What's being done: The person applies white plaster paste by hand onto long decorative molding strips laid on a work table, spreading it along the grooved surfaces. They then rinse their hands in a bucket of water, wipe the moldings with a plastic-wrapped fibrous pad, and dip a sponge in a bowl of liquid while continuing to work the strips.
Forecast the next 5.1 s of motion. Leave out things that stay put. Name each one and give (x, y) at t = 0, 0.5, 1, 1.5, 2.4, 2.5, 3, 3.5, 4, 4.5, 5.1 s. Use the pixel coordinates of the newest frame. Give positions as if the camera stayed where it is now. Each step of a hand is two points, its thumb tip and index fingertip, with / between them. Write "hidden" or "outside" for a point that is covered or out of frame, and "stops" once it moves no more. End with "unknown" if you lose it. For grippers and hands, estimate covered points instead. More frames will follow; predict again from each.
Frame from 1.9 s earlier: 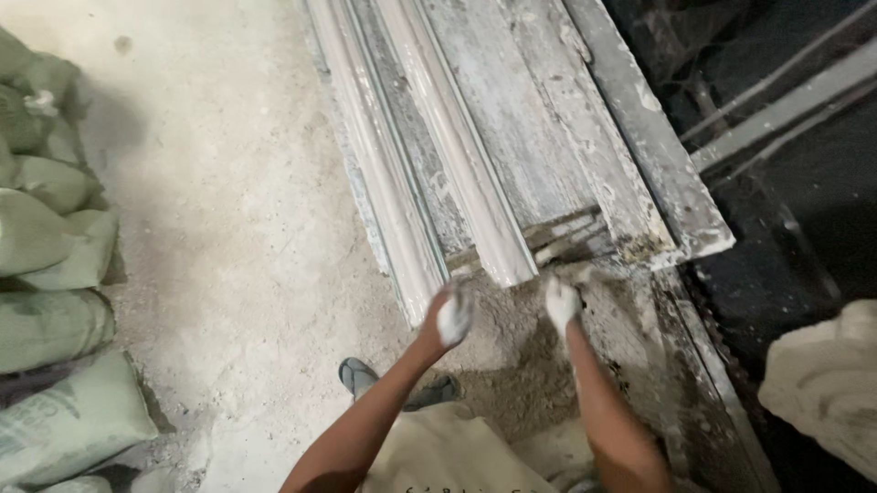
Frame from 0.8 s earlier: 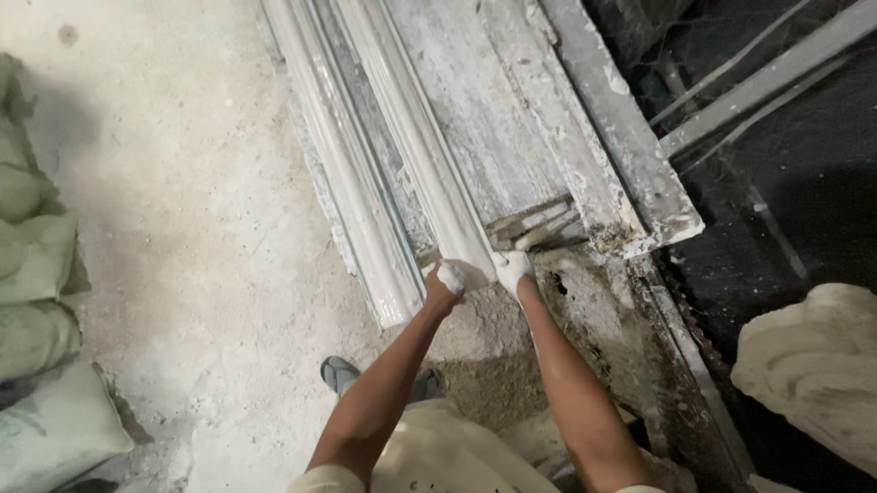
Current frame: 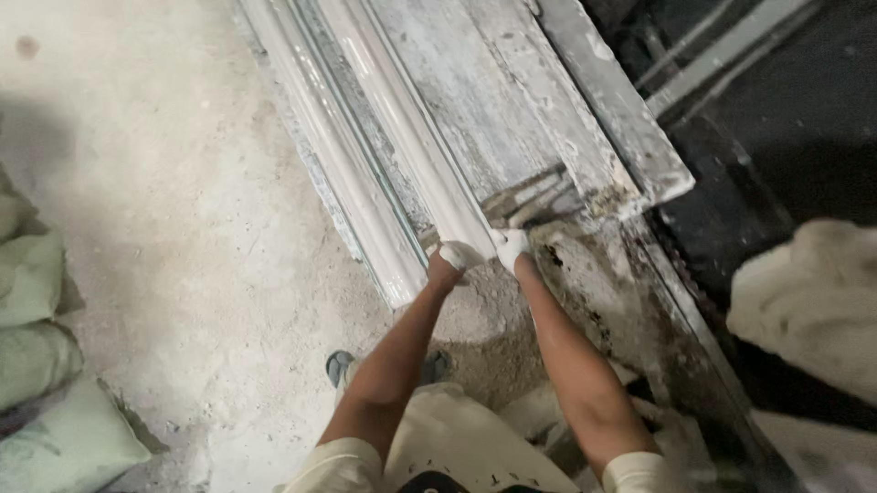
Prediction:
left hand: (475, 248)/(456, 229) (426, 380)/(442, 337) outside outside outside outside outside outside outside outside outside
right hand: (483, 217)/(490, 230) (523, 417)/(518, 413) outside outside outside outside outside outside outside outside outside

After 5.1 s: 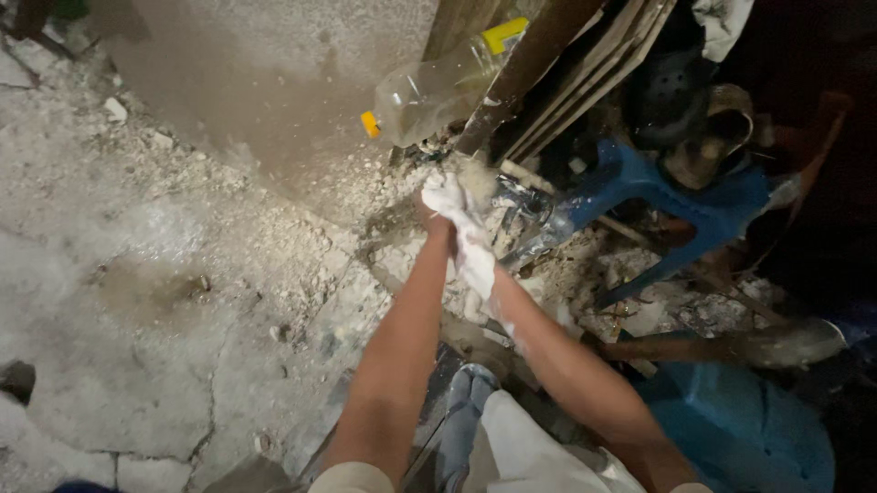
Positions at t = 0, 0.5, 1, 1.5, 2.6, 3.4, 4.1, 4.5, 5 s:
left hand: (453, 168)/(442, 166) (465, 197)/(464, 180) (465, 177)/(469, 178) (501, 190)/(495, 182) (481, 193)/(475, 177) (474, 170)/(464, 169) (476, 218)/(459, 193) (514, 220)/(451, 195) (479, 174)/(474, 179)
right hand: (451, 203)/(451, 190) (444, 163)/(437, 173) (455, 190)/(447, 192) (459, 183)/(455, 185) (455, 183)/(450, 188) (423, 165)/(422, 178) (438, 173)/(442, 189) (409, 181)/(411, 190) (448, 224)/(440, 227)

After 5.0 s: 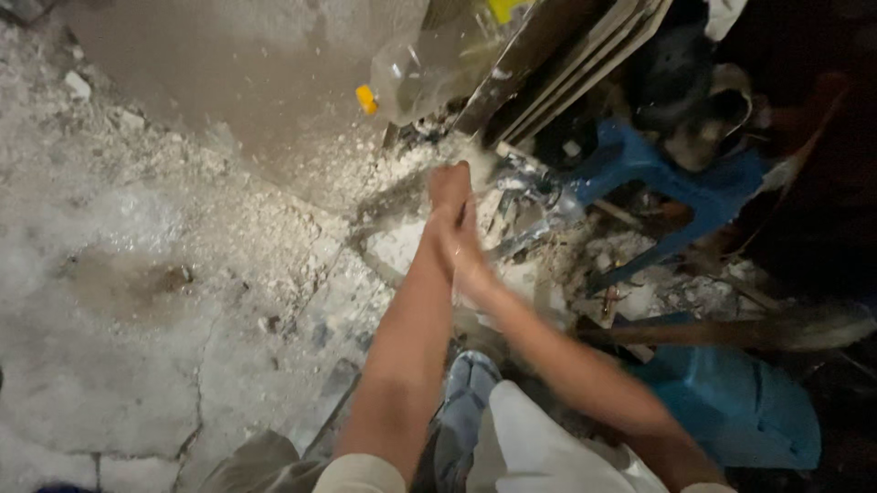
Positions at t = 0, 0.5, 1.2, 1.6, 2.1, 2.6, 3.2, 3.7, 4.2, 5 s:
left hand: (474, 153)/(469, 158) (467, 214)/(456, 194) (464, 165)/(465, 165) (470, 210)/(464, 194) (546, 227)/(536, 223) (230, 298)/(254, 297) unknown
right hand: (444, 205)/(435, 208) (436, 158)/(432, 176) (426, 207)/(428, 203) (455, 157)/(443, 169) (455, 221)/(440, 214) (234, 332)/(192, 338) unknown

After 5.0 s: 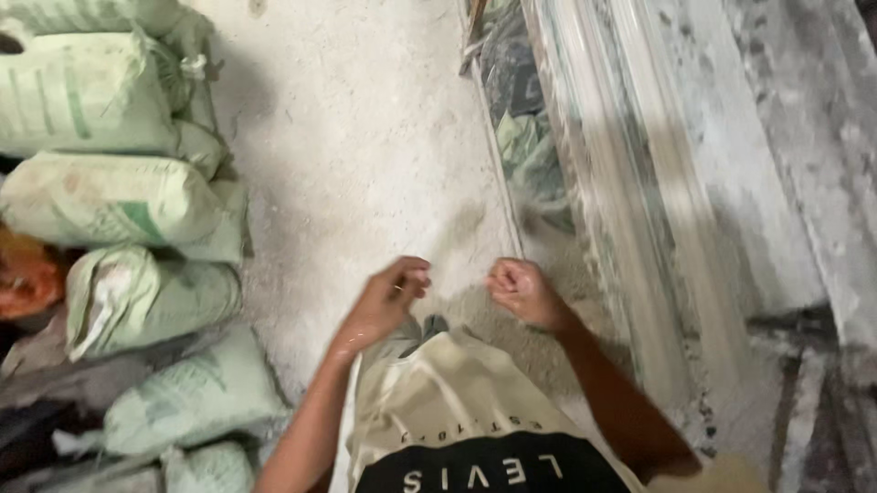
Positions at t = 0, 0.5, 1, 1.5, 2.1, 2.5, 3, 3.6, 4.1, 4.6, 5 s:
left hand: (418, 274)/(425, 268) outside outside outside outside outside outside outside outside outside outside
right hand: (491, 287)/(515, 287) outside outside outside outside outside outside outside outside outside outside

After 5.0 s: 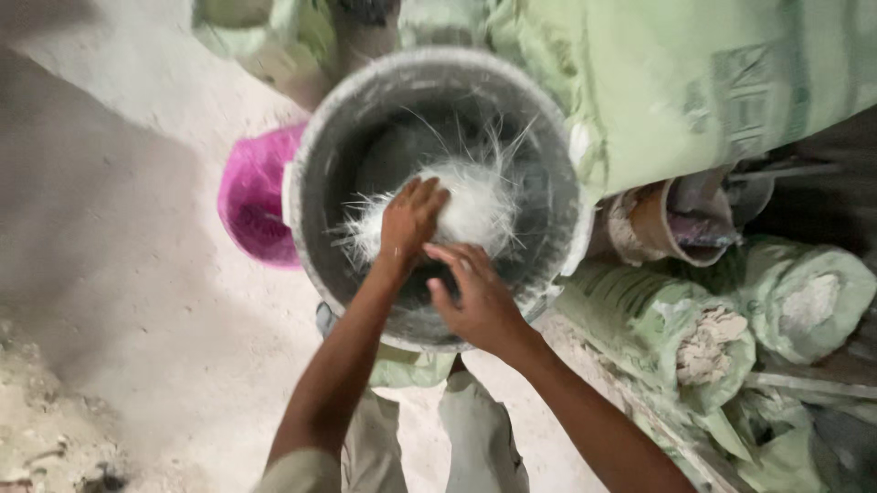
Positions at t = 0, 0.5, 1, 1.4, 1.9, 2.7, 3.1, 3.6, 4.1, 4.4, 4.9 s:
bundle of white fiberglass strands: (459, 208) (494, 263) (627, 233) (765, 272) outside outside outside outside outside outside outside
left hand: (437, 205)/(447, 189) (505, 230)/(529, 209) (613, 354)/(591, 75) (667, 372)/(692, 305) (605, 276)/(645, 201) (485, 184)/(486, 134) outside outside outside outside outside
right hand: (440, 285)/(437, 250) (481, 274)/(502, 160) (574, 234)/(634, 167) (619, 211)/(677, 126) outside outside (608, 459)/(641, 430) outside outside outside outside

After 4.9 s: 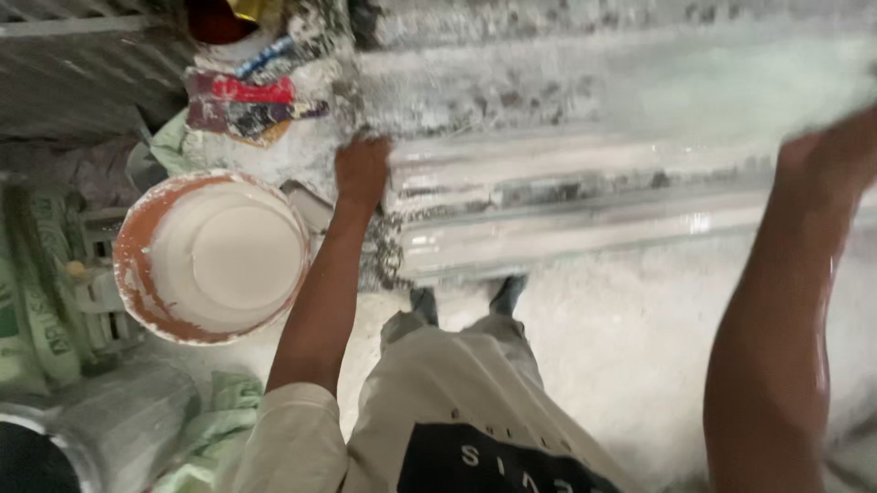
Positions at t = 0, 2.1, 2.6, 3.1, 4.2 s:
bundle of white fiberglass strands: (754, 93) (744, 98) (698, 127) (733, 128) (864, 114)
left hand: (383, 148)/(385, 142) (520, 170)/(522, 167) (583, 178)/(583, 176) (657, 173)/(639, 155) (693, 155)/(676, 135)
right hand: outside/(855, 42) (851, 72)/(847, 51) (693, 125)/(729, 95) (752, 115)/(733, 114) outside

